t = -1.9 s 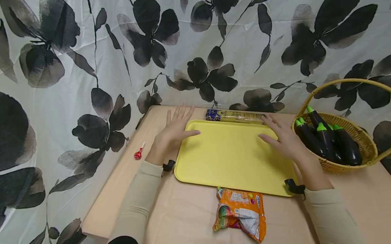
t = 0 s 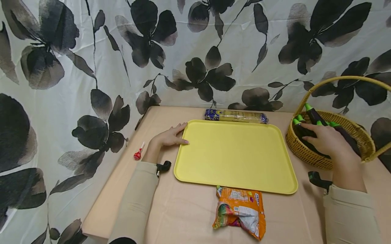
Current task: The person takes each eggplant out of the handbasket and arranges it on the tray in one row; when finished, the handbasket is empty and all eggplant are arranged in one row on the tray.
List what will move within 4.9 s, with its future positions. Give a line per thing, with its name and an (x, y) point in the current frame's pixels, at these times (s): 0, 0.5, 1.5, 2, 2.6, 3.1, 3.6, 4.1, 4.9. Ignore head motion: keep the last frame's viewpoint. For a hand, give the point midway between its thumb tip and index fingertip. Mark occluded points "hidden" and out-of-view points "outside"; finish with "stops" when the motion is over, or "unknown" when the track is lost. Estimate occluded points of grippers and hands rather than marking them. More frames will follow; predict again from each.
dark purple eggplant with green stem: (307, 138) (307, 138) (307, 131) (297, 123) (273, 126) (262, 123) (239, 128) (222, 136) (207, 142)
right hand: (303, 131) (303, 131) (303, 122) (291, 117) (268, 122) (258, 118) (234, 125) (216, 136) (199, 141)

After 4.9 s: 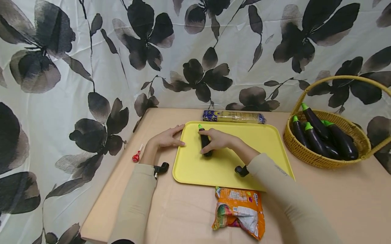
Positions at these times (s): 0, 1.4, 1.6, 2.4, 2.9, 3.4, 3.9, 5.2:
dark purple eggplant with green stem: (205, 142) (193, 144) stops
right hand: (198, 142) (189, 141) (191, 139) (237, 120) (261, 118) (278, 115) (296, 116) (312, 137)

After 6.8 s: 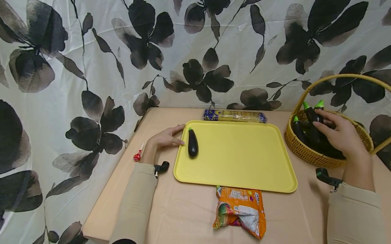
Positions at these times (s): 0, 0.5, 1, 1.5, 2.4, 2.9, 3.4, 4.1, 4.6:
dark purple eggplant with green stem: (321, 123) (302, 116) (276, 122) (257, 124) (227, 132) (216, 138) (210, 141) (205, 143) (203, 144)
right hand: (316, 114) (301, 110) (276, 117) (256, 120) (224, 129) (212, 135) (206, 138) (201, 140) (199, 140)

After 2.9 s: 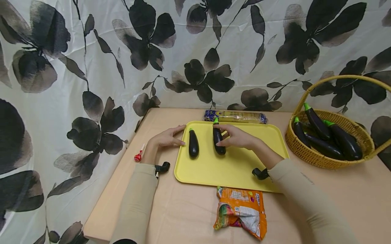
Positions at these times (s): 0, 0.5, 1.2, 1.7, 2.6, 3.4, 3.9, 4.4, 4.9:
dark purple eggplant with green stem: (218, 138) (212, 141) (206, 144) stops
right hand: (214, 135) (208, 138) (203, 141) (201, 141) (209, 132) (240, 123) (260, 115) (283, 110) (308, 109)

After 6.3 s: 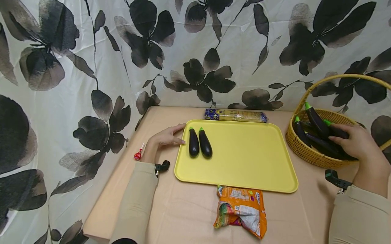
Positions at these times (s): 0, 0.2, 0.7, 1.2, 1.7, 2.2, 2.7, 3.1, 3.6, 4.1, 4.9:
dark purple eggplant with green stem: (344, 139) (343, 139) (341, 138) (335, 130) (316, 118) (291, 115) (271, 120) (255, 125) (239, 133) (228, 136) (220, 142)
right hand: (334, 130) (335, 133) (336, 131) (328, 121) (309, 114) (289, 112) (268, 118) (252, 124) (235, 132) (223, 136) (214, 142)

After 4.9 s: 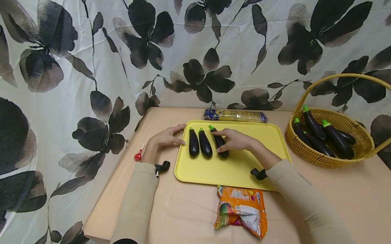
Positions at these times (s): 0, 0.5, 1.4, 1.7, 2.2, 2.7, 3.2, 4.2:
right hand: (213, 142) (210, 144) (209, 142) (211, 139) (227, 128) (246, 123) (264, 118) (302, 117)

